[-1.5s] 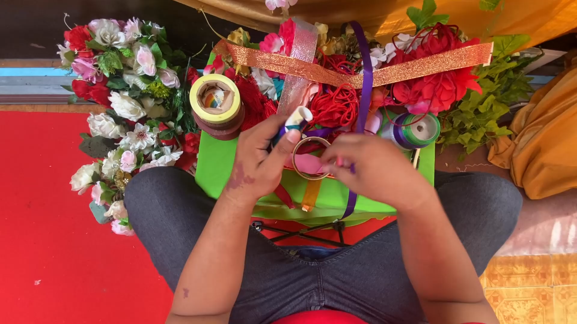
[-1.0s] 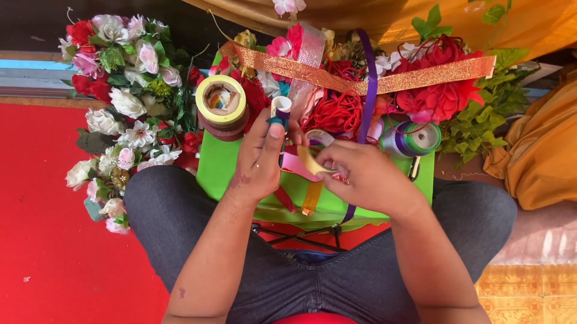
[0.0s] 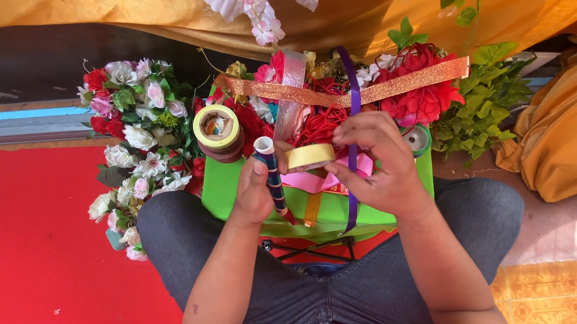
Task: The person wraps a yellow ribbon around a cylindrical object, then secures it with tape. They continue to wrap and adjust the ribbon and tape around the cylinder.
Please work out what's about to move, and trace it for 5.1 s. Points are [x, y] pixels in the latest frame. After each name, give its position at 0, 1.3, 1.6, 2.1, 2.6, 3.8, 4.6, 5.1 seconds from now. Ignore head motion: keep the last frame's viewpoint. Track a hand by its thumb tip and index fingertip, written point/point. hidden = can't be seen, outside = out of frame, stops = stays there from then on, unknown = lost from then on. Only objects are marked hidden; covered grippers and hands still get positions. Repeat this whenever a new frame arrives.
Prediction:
white tube wrapped in purple and teal ribbon: [272, 176] [279, 191] [279, 191] [280, 191] [279, 191] [275, 190] stops
thin yellow masking tape roll: [309, 157] [320, 197] [318, 197] [321, 198] [320, 196] [312, 196] [311, 192] [308, 192]
left hand: [257, 161]/[285, 172] [269, 162]/[290, 191] [269, 162]/[289, 191] [269, 163]/[290, 191] [268, 164]/[290, 191] [275, 152]/[291, 186] [270, 144]/[287, 178] [267, 147]/[283, 179]
right hand: [324, 162]/[335, 140] [313, 206]/[337, 205] [313, 206]/[327, 196] [315, 206]/[331, 196] [315, 207]/[338, 200] [326, 186]/[326, 187] [328, 181]/[328, 180] [322, 181]/[324, 185]

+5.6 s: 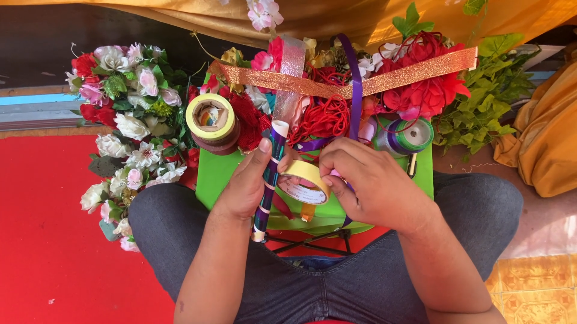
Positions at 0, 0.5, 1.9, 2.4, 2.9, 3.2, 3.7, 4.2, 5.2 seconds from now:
right hand: [322, 172]/[330, 178] [326, 164]/[333, 173] [320, 174]/[325, 178] [326, 172]/[326, 179] [326, 179]/[325, 182] [326, 176]/[330, 178] [326, 176]/[328, 175] [326, 176]/[324, 174] [335, 170]/[330, 138]

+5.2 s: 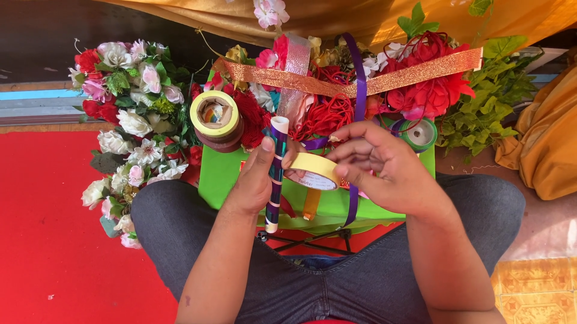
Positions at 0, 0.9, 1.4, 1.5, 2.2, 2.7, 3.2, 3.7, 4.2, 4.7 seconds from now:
white tube wrapped in purple and teal ribbon: [276, 175] [277, 168] [279, 169] [279, 170] [279, 169] [303, 151] [297, 147] [306, 155] [281, 165] [274, 166]
left hand: [264, 137]/[288, 166] [272, 137]/[300, 158] [271, 135]/[299, 161] [271, 138]/[292, 162] [272, 136]/[297, 163] [303, 152]/[302, 172] [294, 147]/[300, 170] [312, 155]/[313, 160] [320, 161]/[319, 135] [314, 157]/[311, 146]
right hand: [339, 168]/[334, 136] [323, 151]/[325, 146] [331, 137]/[331, 130] [329, 138]/[330, 130] [350, 125]/[344, 111] [332, 151]/[332, 155] [334, 151]/[336, 148] [322, 155]/[339, 144] [329, 154]/[350, 144] [332, 149]/[332, 142]

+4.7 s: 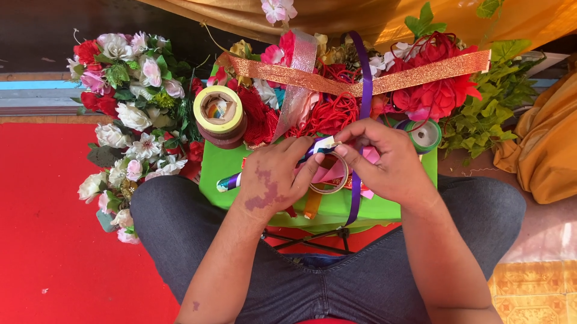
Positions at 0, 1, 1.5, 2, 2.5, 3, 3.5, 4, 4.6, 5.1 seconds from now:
white tube wrapped in purple and teal ribbon: [278, 164] [275, 176] [277, 175] [276, 176] [277, 175] [277, 175] [280, 174] [282, 163] stops
left hand: [318, 156]/[315, 144] [322, 166]/[312, 167] [326, 169]/[313, 169] [326, 169]/[313, 168] [324, 169]/[311, 169] [326, 171]/[313, 170] [327, 169]/[317, 165] [321, 156]/[319, 140] stops
right hand: [337, 148]/[337, 141] [338, 161]/[337, 158] [337, 163]/[340, 158] [339, 162]/[340, 159] [338, 163]/[341, 160] [336, 164]/[340, 161] [339, 162]/[337, 149] [336, 153]/[339, 141] [328, 149]/[331, 146] [327, 145]/[334, 146]

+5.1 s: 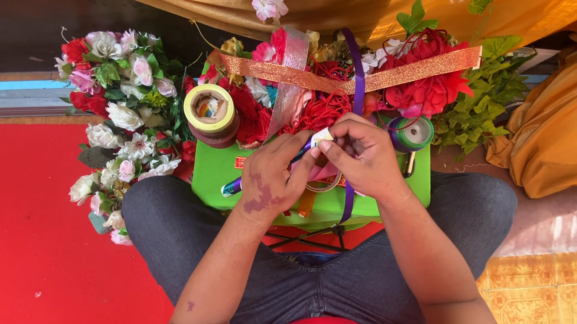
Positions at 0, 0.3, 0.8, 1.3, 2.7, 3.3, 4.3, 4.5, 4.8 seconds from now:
white tube wrapped in purple and teal ribbon: [278, 163] [277, 163] [281, 164] [278, 161] [277, 161] [277, 159] [310, 142] [309, 141] [278, 139]
left hand: [313, 151]/[314, 135] [314, 150]/[314, 133] [321, 151]/[317, 132] [313, 147]/[313, 128] [313, 146]/[313, 130] [314, 145]/[311, 126] [310, 152]/[305, 137] [311, 153]/[302, 137] [275, 142]/[283, 127]
right hand: [320, 143]/[327, 145] [321, 141]/[327, 143] [326, 139]/[331, 145] [323, 141]/[326, 138] [326, 139]/[326, 139] [326, 138]/[326, 138] [332, 139]/[341, 109] [331, 139]/[338, 111] [334, 146]/[332, 133]

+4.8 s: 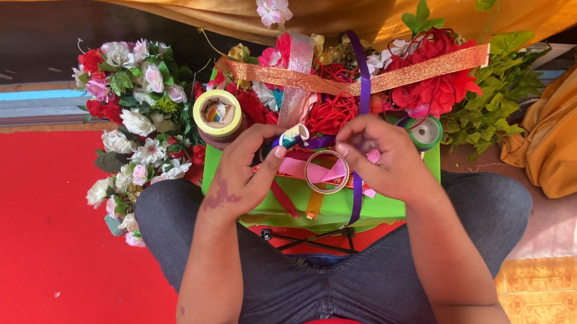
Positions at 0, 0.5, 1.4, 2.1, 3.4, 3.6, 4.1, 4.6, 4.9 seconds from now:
white tube wrapped in purple and teal ribbon: [284, 142] [256, 174] [256, 177] stops
thin yellow masking tape roll: [326, 172] [325, 171] [327, 145] [344, 132] [340, 131] [340, 131] [334, 135] [313, 129] [307, 156]
left hand: [281, 145]/[289, 130] [282, 174]/[285, 160] [288, 181]/[289, 151] [264, 147]/[258, 184] [286, 171]/[275, 142] [282, 174]/[277, 144] [267, 159]/[263, 124] [306, 150]/[316, 136] [298, 157]/[308, 156]
right hand: [339, 148]/[337, 135] [331, 197]/[329, 189] [330, 173]/[340, 168] [339, 165]/[355, 159] [336, 163]/[353, 156] [336, 163]/[353, 157] [329, 164]/[344, 158] [315, 169]/[321, 152] [321, 164]/[324, 148]

